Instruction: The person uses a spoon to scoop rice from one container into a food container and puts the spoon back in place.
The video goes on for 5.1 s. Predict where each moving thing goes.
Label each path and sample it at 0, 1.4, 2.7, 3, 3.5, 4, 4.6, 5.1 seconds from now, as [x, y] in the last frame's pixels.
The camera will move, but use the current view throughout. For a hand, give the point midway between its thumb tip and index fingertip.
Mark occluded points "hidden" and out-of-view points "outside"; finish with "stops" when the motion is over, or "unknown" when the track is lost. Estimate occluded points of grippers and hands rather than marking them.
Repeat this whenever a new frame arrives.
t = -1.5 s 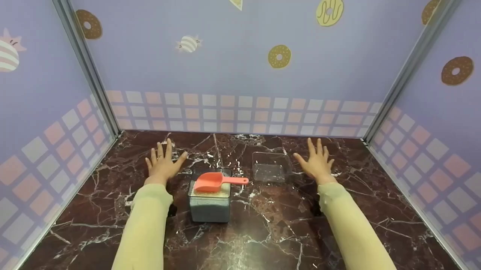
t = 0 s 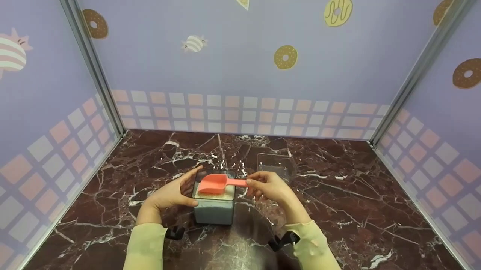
orange-red plastic scoop: [221, 183] [225, 178] [237, 178] [235, 178] [229, 184] [228, 185] [224, 186] [224, 186]
right hand: [244, 179] [246, 170] [250, 170] [243, 168] [240, 177] [237, 177] [234, 181] [235, 181]

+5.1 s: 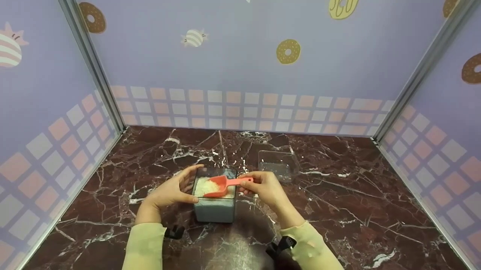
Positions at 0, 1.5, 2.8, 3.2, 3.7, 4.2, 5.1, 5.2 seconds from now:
orange-red plastic scoop: [225, 184] [243, 168] [294, 164] [297, 164] [296, 161] [288, 151] [237, 171] [236, 171]
right hand: [236, 179] [261, 166] [304, 161] [304, 160] [306, 159] [302, 154] [246, 163] [241, 163]

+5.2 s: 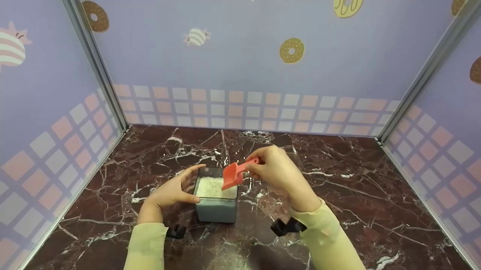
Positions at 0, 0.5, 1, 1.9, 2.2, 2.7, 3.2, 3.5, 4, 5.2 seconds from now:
orange-red plastic scoop: [238, 172] [234, 178] [232, 183] [225, 186] [226, 185] [226, 183] [230, 180] [231, 179] [244, 169] [302, 162]
right hand: [243, 163] [235, 168] [239, 174] [237, 180] [239, 179] [242, 177] [244, 177] [245, 177] [259, 167] [312, 160]

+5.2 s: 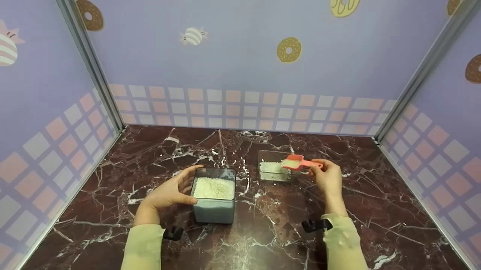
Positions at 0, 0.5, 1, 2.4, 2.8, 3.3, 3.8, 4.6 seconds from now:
orange-red plastic scoop: [299, 162] [302, 162] [298, 157] [234, 174] [227, 183] [224, 185] stops
right hand: [309, 160] [309, 158] [309, 156] [236, 168] [234, 176] [234, 179] [232, 181] [239, 180]

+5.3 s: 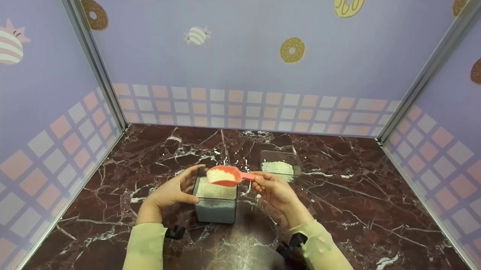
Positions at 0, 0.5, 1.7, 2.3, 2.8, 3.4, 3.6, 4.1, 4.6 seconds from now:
orange-red plastic scoop: [234, 176] [266, 156] [289, 162] [289, 161] [277, 155] [245, 172] [236, 178] [228, 186] [221, 188]
right hand: [249, 173] [282, 158] [299, 160] [298, 158] [292, 155] [263, 167] [250, 173] [236, 179] [230, 182]

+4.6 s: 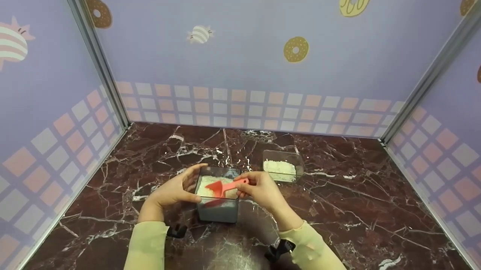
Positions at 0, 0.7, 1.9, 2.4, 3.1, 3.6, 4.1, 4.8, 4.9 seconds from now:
orange-red plastic scoop: [223, 187] [224, 185] [228, 182] [233, 178] [273, 154] [296, 153] [303, 161] [310, 157] [306, 155]
right hand: [232, 181] [238, 180] [244, 178] [249, 174] [289, 156] [310, 155] [314, 158] [317, 154] [316, 153]

